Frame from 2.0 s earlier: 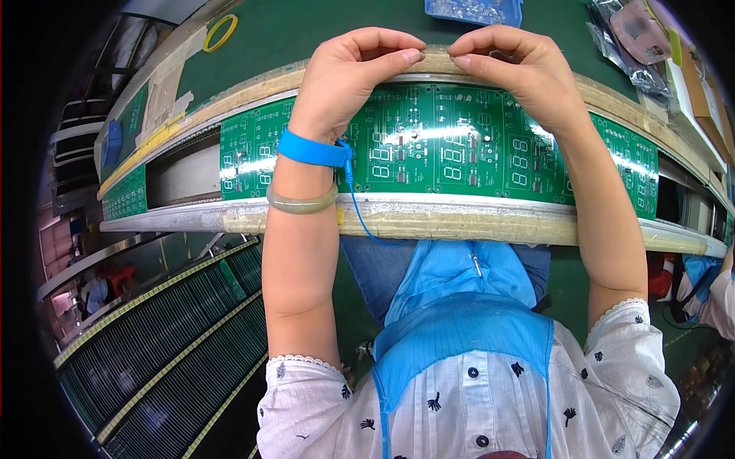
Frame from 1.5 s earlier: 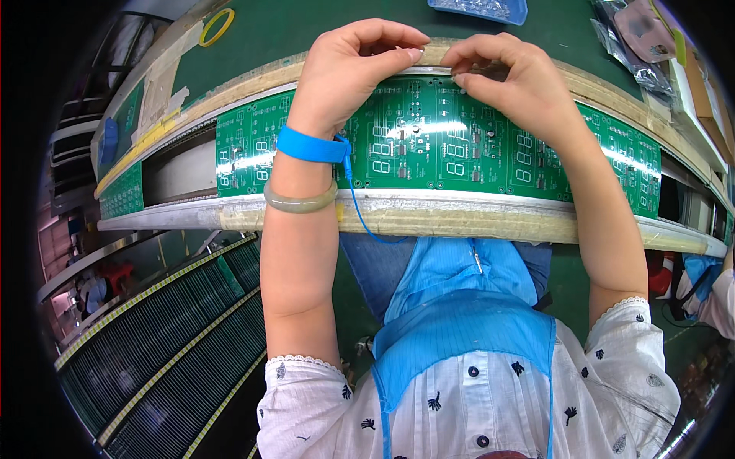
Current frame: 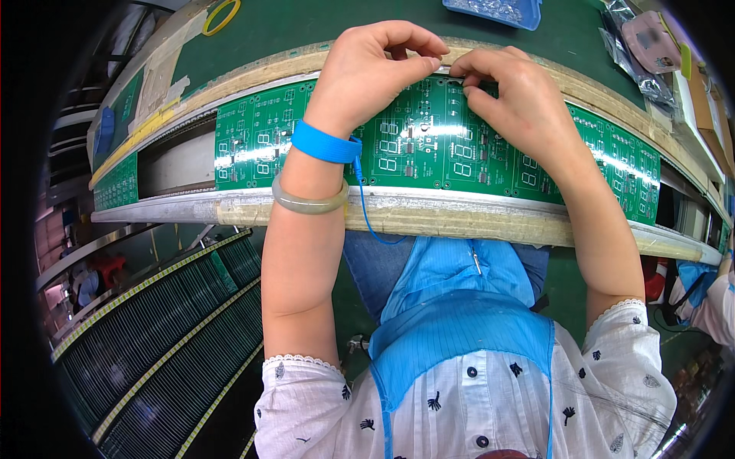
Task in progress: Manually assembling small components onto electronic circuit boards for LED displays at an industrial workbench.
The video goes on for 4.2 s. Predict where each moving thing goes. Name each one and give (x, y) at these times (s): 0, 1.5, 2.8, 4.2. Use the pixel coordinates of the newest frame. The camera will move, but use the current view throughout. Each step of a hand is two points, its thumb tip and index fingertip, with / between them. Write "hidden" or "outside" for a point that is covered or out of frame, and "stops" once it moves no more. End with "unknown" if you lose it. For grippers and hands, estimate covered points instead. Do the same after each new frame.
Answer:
small clear LED: (442, 61) (445, 58) (449, 87) (452, 92)
left hand: (435, 64)/(440, 50) (437, 62)/(443, 51) (442, 87)/(447, 75) (442, 91)/(448, 83)
right hand: (478, 88)/(462, 71) (476, 86)/(465, 73) (479, 76)/(476, 56) (486, 69)/(481, 47)

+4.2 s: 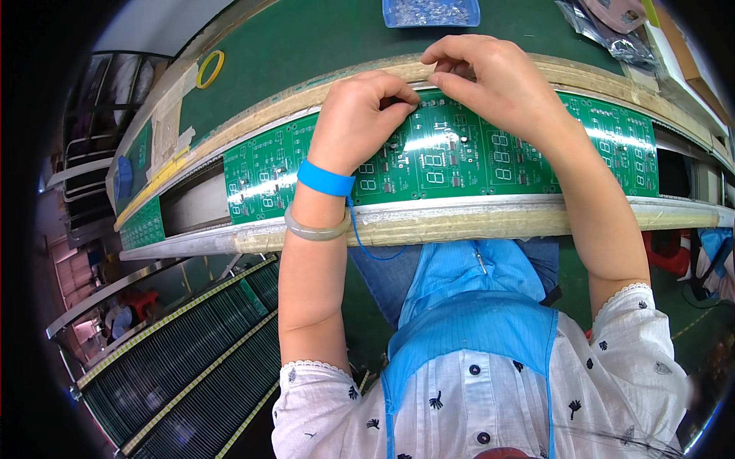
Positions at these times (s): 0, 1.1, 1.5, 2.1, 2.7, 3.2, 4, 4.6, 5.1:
small clear LED: hidden hidden hidden hidden (398, 47) (447, 11) (403, 66) (376, 92) (377, 102)
small clear LED: hidden hidden hidden hidden hidden (437, 1) (340, 61) (337, 73) (338, 80)
left hand: (408, 107)/(412, 98) (406, 7)/(410, 12) (409, 9)/(412, 13) (444, 15)/(438, 9) (371, 17)/(374, 12) (427, 1)/(425, 1) (333, 66)/(343, 55) (326, 76)/(334, 67) (329, 85)/(334, 79)
right hand: (439, 77)/(433, 57) (445, 2)/(449, 4) (445, 0)/(442, 2) outside (410, 49)/(401, 41) (460, 12)/(450, 1) (412, 62)/(403, 51) (384, 93)/(385, 85) (386, 100)/(383, 91)

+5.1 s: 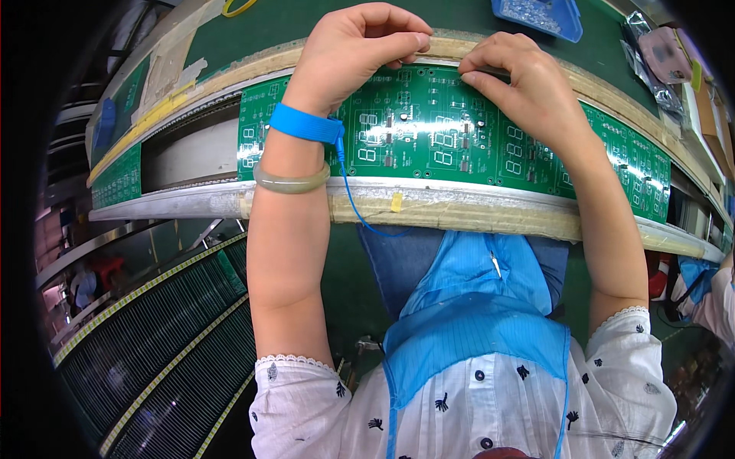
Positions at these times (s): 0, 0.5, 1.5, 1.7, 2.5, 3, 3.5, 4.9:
small clear LED: (432, 38) (435, 45) (448, 63) (453, 73) (455, 83) hidden hidden hidden
left hand: (421, 39)/(424, 35) (426, 45)/(428, 41) (439, 63)/(437, 54) (447, 73)/(443, 66) (446, 78)/(444, 68) (486, 1)/outside outside (412, 34)/(416, 25)
right hand: (473, 75)/(469, 66) (475, 77)/(473, 68) (475, 78)/(471, 65) (483, 73)/(481, 57) (536, 26)/(535, 20) (540, 7)/outside outside (447, 0)/outside

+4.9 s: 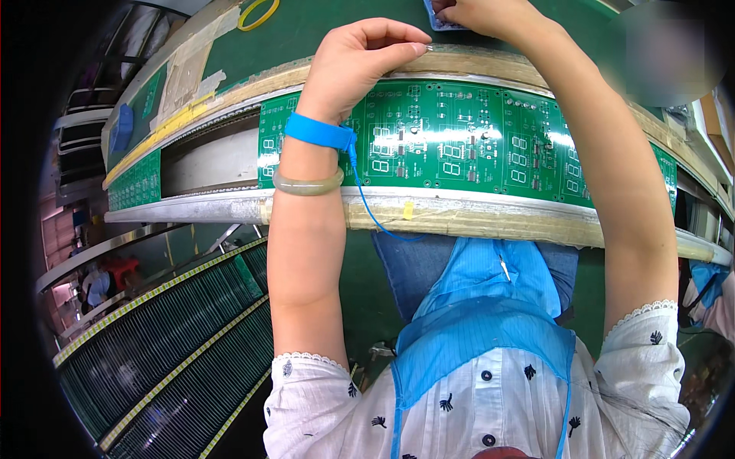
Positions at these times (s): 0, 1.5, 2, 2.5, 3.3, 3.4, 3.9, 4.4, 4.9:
small clear LED: (430, 47) (437, 55) (437, 57) (441, 65) (443, 87) (444, 89) hidden hidden hidden
left hand: (422, 49)/(425, 40) (427, 55)/(429, 51) (428, 56)/(432, 52) (428, 65)/(432, 61) (435, 88)/(440, 79) (435, 89)/(440, 80) (437, 74)/(434, 64) (426, 5)/(424, 7) outside/(421, 3)
right hand: (453, 14)/(447, 13) (460, 84)/(460, 75) (461, 86)/(464, 79) (457, 87)/(464, 81) (476, 64)/(485, 58) (476, 64)/(484, 58) (493, 36)/(500, 37) (478, 9)/(479, 10) outside

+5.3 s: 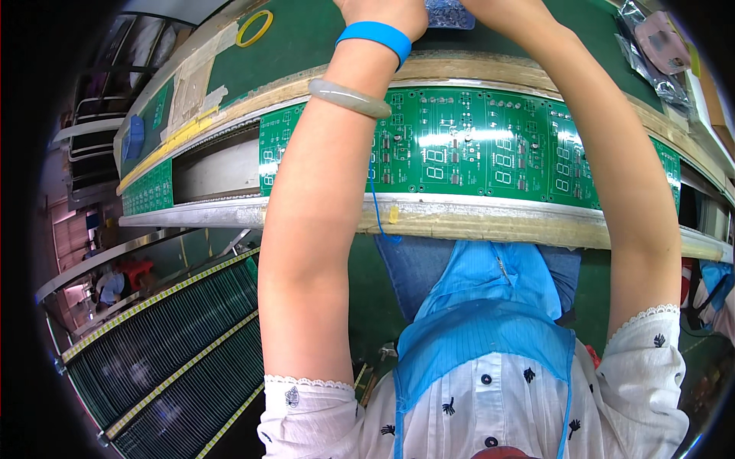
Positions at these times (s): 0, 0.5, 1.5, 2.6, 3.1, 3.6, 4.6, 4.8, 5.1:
small clear LED: hidden (423, 22) (389, 84) hidden hidden hidden hidden hidden hidden
small clear LED: hidden hidden hidden (367, 68) (384, 96) (380, 98) hidden hidden hidden
left hand: (402, 2)/(400, 5) (367, 3)/(382, 10) (319, 45)/(328, 35) (353, 72)/(360, 64) (375, 98)/(376, 89) (372, 97)/(372, 93) (414, 6)/outside stops
right hand: outside (429, 22)/(422, 20) (400, 88)/(387, 74) (404, 87)/(391, 61) (417, 74)/(408, 50) (418, 74)/(410, 49) (454, 5)/(455, 3) (447, 2)/(453, 0) outside

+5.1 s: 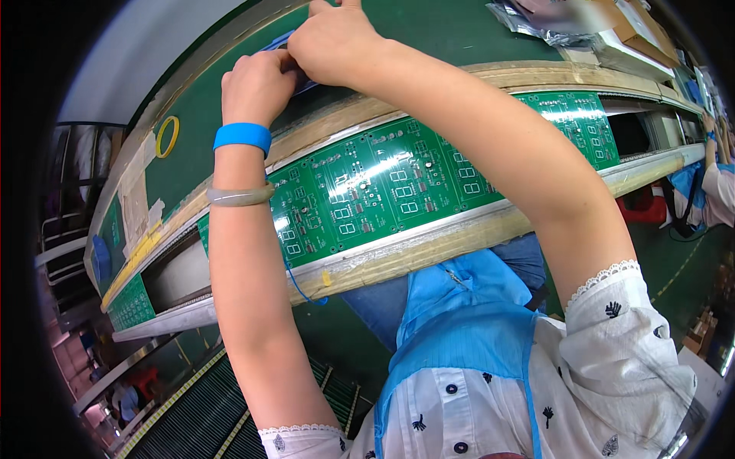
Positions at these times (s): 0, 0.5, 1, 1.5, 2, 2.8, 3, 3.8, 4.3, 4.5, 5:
small clear LED: hidden hidden (241, 156) (245, 171) (253, 178) (280, 171) (278, 173) hidden hidden hidden hidden
small clear LED: hidden hidden hidden hidden hidden (229, 161) (235, 157) (271, 172) (273, 176) (273, 178) hidden
left hand: (293, 66)/(295, 61) (215, 97)/(222, 89) (193, 168)/(198, 150) (187, 179)/(185, 160) (190, 171)/(187, 157) (222, 167)/(222, 156) (231, 169)/(232, 156) (266, 179)/(266, 169) (269, 179)/(266, 173) (270, 181)/(265, 175) (264, 177)/(260, 171)
right hand: (304, 55)/(313, 51) (268, 90)/(266, 81) (243, 157)/(243, 150) (245, 171)/(246, 160) (258, 174)/(254, 167) (285, 167)/(283, 160) (286, 168)/(284, 159) (282, 146)/(286, 130) (276, 148)/(281, 138) unknown

